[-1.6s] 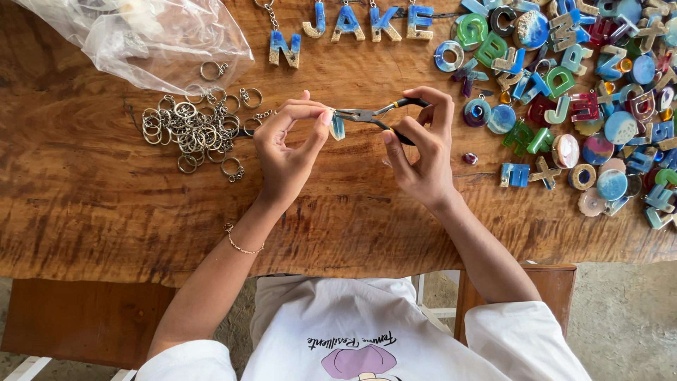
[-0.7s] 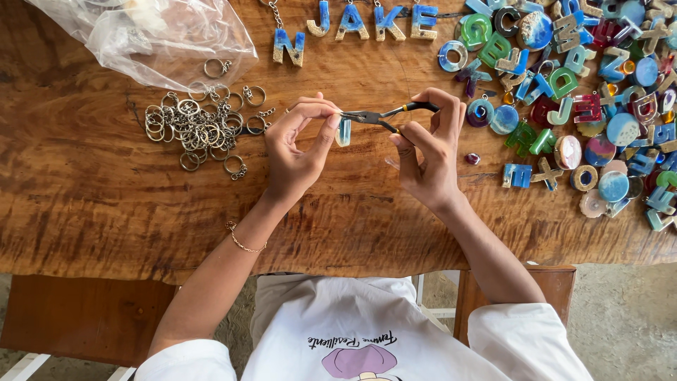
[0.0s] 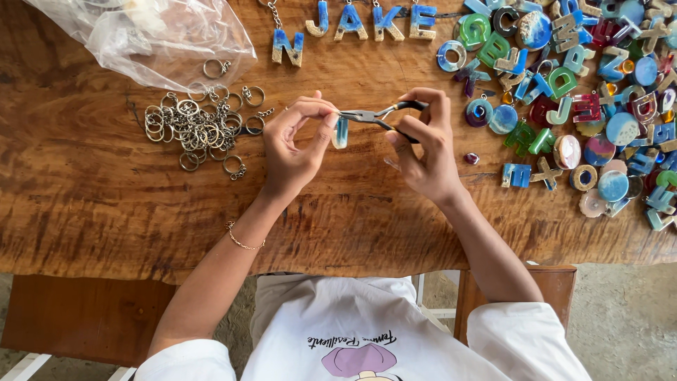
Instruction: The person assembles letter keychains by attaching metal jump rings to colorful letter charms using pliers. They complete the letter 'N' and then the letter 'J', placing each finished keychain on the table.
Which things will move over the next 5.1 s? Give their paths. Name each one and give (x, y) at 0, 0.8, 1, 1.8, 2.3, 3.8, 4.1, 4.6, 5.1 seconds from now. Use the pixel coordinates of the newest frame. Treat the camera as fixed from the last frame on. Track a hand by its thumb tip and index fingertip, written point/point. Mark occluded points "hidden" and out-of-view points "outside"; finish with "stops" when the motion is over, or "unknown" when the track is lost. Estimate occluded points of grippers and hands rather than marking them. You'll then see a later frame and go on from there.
teal and white letter J keychain: (340, 131) (338, 125) (326, 99) (349, 142) (333, 65) (323, 84) stops
teal and purple letter K charm: (470, 76) (470, 76) (470, 76) (470, 76) (470, 76) (470, 76) (470, 76) (379, 123) (344, 155)
left hand: (338, 116)/(340, 115) (329, 110)/(327, 112) (325, 106)/(325, 109) (327, 105)/(331, 96) (265, 86)/(282, 78) (277, 94)/(299, 91) (280, 92)/(302, 91) (273, 107)/(303, 104) (185, 89)/(199, 92)
right hand: (387, 129)/(404, 146) (385, 123)/(397, 124) (381, 129)/(394, 126) (356, 144)/(347, 135) (344, 72)/(339, 59) (432, 86)/(427, 69) (463, 88)/(486, 70) (383, 132)/(387, 113) (343, 167)/(346, 143)

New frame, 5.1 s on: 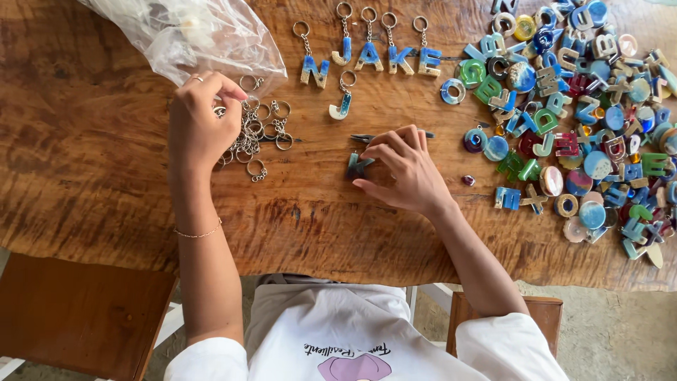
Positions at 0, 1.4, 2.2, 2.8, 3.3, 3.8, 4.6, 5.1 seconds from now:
tangled pair of metal key rings with chains: hidden hidden (341, 151) (370, 136) (374, 138) (377, 140) (379, 144) (372, 140)
left hand: (226, 98)/(238, 102) (207, 88)/(201, 80) (327, 113)/(327, 93) (346, 121)/(337, 96) (346, 125)/(339, 96) (349, 131)/(344, 98) (350, 132)/(344, 95) (343, 126)/(337, 94)
right hand: (357, 178)/(361, 157) (400, 139)/(395, 144) (370, 163)/(375, 136) (388, 150)/(386, 139) (399, 143)/(399, 146) (404, 148)/(408, 151) (405, 151)/(409, 151) (398, 150)/(400, 151)

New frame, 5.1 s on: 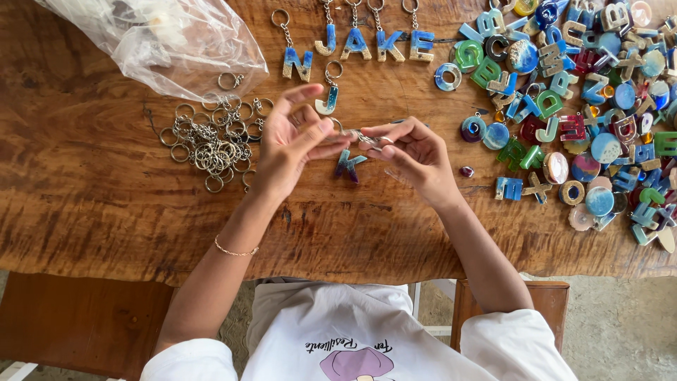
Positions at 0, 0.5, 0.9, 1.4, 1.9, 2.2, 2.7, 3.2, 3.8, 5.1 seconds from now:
tangled pair of metal key rings with chains: (359, 135) (186, 79) (179, 85) stops
single metal key ring with chain: hidden hidden hidden hidden (310, 129) (337, 137) (360, 159) (354, 156) (361, 167) (362, 161)
left hand: (327, 122)/(319, 87) (164, 76)/(154, 60) (189, 104)/(193, 104) (210, 101)/(206, 108) (301, 110)/(313, 119) (331, 131)/(336, 131) (353, 163)/(353, 148) (350, 150)/(350, 138) (358, 162)/(360, 146) (360, 165)/(363, 162)
right hand: (388, 146)/(390, 145) (389, 140)/(380, 139) (393, 139)/(383, 140) (393, 138)/(384, 142) (392, 140)/(382, 141) (388, 142)/(379, 144) (366, 161)/(365, 152) (355, 171)/(359, 166) (364, 159)/(370, 154) (368, 158)/(368, 155)

